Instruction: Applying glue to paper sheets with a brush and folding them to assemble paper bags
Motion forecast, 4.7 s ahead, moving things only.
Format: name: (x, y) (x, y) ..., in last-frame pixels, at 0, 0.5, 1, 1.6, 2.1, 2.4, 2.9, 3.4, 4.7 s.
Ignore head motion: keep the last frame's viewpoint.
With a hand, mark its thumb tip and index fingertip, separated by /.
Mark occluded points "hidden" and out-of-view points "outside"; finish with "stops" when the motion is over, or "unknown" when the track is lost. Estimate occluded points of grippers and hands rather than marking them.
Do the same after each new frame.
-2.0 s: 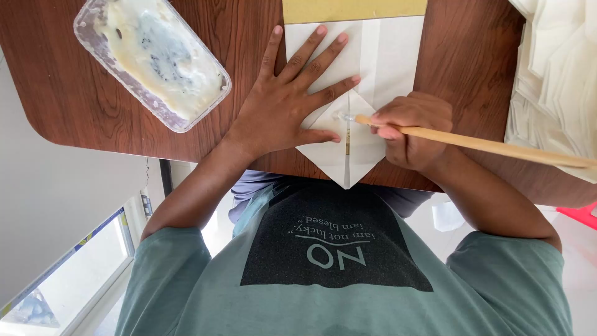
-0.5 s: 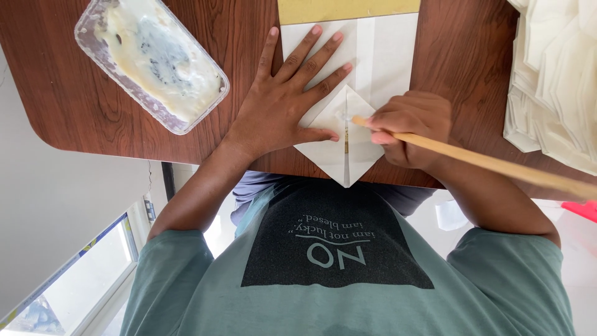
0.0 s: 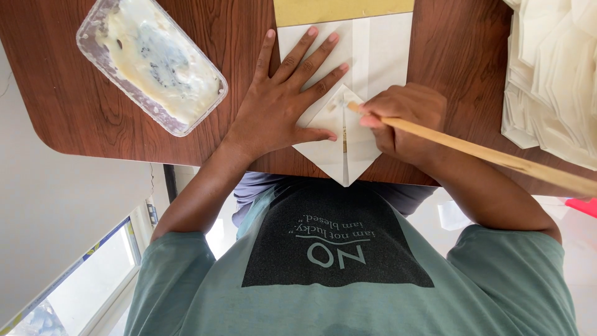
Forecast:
wooden glue brush: (471, 148) (476, 158) (434, 195) (481, 73) (482, 61) (481, 60) (475, 62) (482, 64) (479, 118)
left hand: (344, 139)/(350, 63) (341, 139)/(353, 69) (339, 133)/(351, 80) (338, 134)/(349, 73) (340, 136)/(349, 67) (338, 137)/(350, 71) (338, 133)/(343, 83) (338, 134)/(342, 74) (336, 137)/(340, 73)
right hand: (365, 116)/(365, 114) (407, 126)/(397, 110) (370, 150)/(377, 140) (397, 82)/(386, 80) (405, 75)/(394, 76) (418, 75)/(404, 85) (404, 83)/(394, 88) (404, 80)/(395, 86) (383, 113)/(375, 109)

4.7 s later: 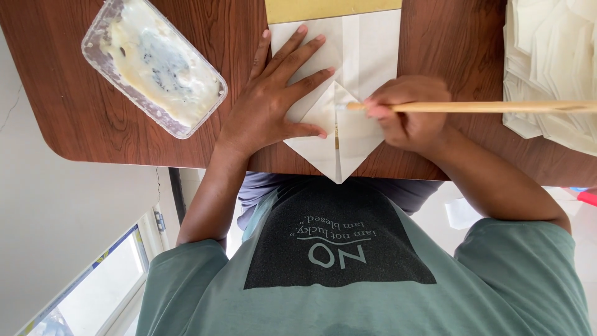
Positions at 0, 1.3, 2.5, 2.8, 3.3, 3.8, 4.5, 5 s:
wooden glue brush: (471, 107) (473, 60) (479, 63) (480, 82) (472, 104) (473, 81) (438, 153) (184, 109)
left hand: (333, 134)/(334, 70) (334, 132)/(333, 71) (336, 134)/(336, 71) (337, 133)/(336, 72) (337, 134)/(336, 71) (337, 133)/(337, 72) (300, 144)/(311, 140) (145, 91)/(137, 92)
right hand: (376, 108)/(369, 104) (408, 72)/(397, 73) (406, 74)/(403, 79) (399, 81)/(400, 82) (376, 105)/(369, 100) (367, 96)/(372, 100) (327, 152)/(327, 136) (270, 143)/(271, 137)

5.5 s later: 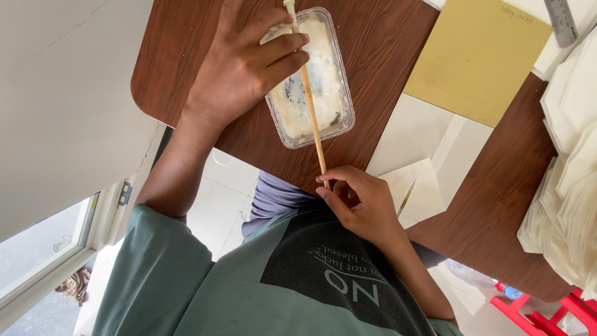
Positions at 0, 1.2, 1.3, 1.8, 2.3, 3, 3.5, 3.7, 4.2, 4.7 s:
wooden glue brush: (309, 96) (293, 105) stops
white folded paper bag: (429, 157) (427, 173) (428, 174) (427, 174) (425, 172) stops
left hand: (298, 44)/(299, 57) (412, 189)/(423, 172) (413, 186)/(413, 179) (415, 190)/(411, 190) (409, 187)/(401, 188) (396, 181)/(405, 181) (391, 179)/(401, 184) (391, 179)/(402, 184) (395, 188)/(405, 195) (381, 210)/(412, 202)
right hand: (318, 191)/(320, 181) (448, 203)/(456, 192) (449, 205)/(457, 196) (450, 202)/(450, 200) (453, 203)/(451, 201) (452, 201)/(446, 195) (431, 203)/(426, 202) (425, 205)/(422, 207) (418, 216)/(414, 210) (410, 224)/(415, 212)

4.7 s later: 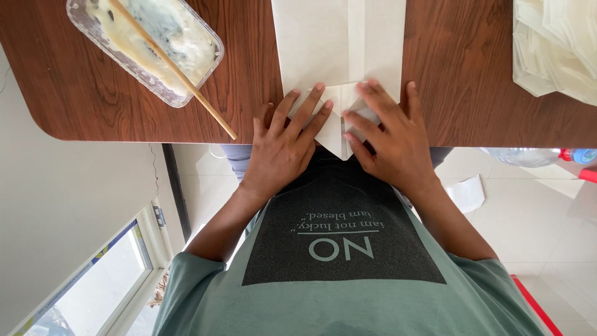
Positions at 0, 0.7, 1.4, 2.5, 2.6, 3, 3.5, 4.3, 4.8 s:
wooden glue brush: (170, 63) (170, 63) (170, 63) (170, 63) (170, 63) (170, 63) (178, 68) (231, 67) outside
white folded paper bag: (340, 62) (341, 67) (340, 84) (333, 71) (332, 69) (331, 53) (327, 43) outside outside
left hand: (310, 128)/(334, 103) (321, 143)/(331, 124) (313, 140)/(319, 141) (330, 143)/(321, 110) (332, 142)/(322, 108) (348, 150)/(325, 95) (230, 135)/(246, 129) (258, 157)/(247, 145) (198, 100)/(54, 32)
right hand: (347, 130)/(344, 112) (367, 147)/(360, 133) (350, 130)/(364, 131) (336, 145)/(346, 105) (332, 145)/(346, 100) (332, 138)/(346, 88) (339, 106)/(341, 84) (221, 92)/(192, 43) (142, 21)/(144, 9)

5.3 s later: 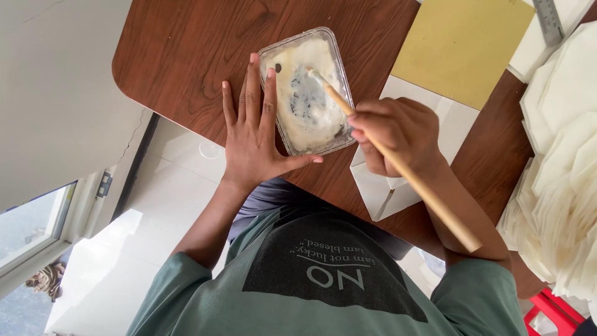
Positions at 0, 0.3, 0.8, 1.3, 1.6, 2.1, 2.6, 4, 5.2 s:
wooden glue brush: (387, 154) (381, 162) (430, 143) (429, 116) (433, 107) (433, 121) (396, 141) (424, 126) (553, 144)
left hand: (327, 163)/(271, 72) (327, 160)/(272, 70) (328, 161)/(272, 72) (327, 162)/(271, 73) (327, 163)/(271, 72) (327, 160)/(273, 71) (328, 160)/(272, 71) (329, 160)/(271, 70) (309, 139)/(278, 103)
right hand: (357, 121)/(360, 125) (340, 128)/(342, 127) (362, 122)/(357, 121) (366, 120)/(354, 115) (376, 92)/(371, 83) (381, 119)/(370, 117) (359, 108)/(358, 101) (362, 116)/(355, 110) (532, 132)/(521, 120)

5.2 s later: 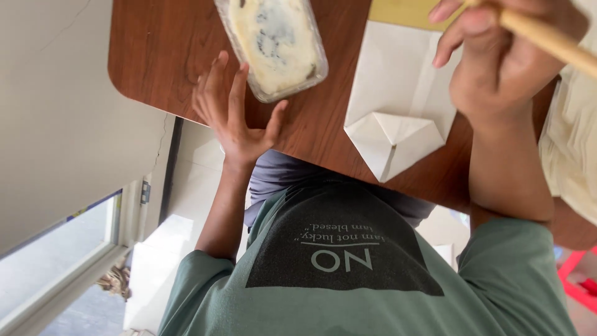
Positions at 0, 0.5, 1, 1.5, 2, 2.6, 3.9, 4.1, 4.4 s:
wooden glue brush: (536, 33) (550, 136) (560, 207) (461, 239) (444, 254) (450, 249) (465, 234) (455, 232) (461, 252)
white folded paper bag: (403, 95) (406, 109) (405, 110) (402, 119) (397, 127) stops
left hand: (286, 100)/(242, 66) (370, 160)/(388, 138) (375, 149)/(400, 130) (375, 148)/(400, 135) (373, 149)/(397, 138) stops
right hand: (488, 14)/(480, 9) outside/(542, 156) (564, 263)/(545, 203) (421, 200)/(414, 194) (405, 211)/(404, 201) (400, 202)/(399, 193) (411, 200)/(407, 192) (397, 187)/(395, 183) (407, 197)/(404, 192)

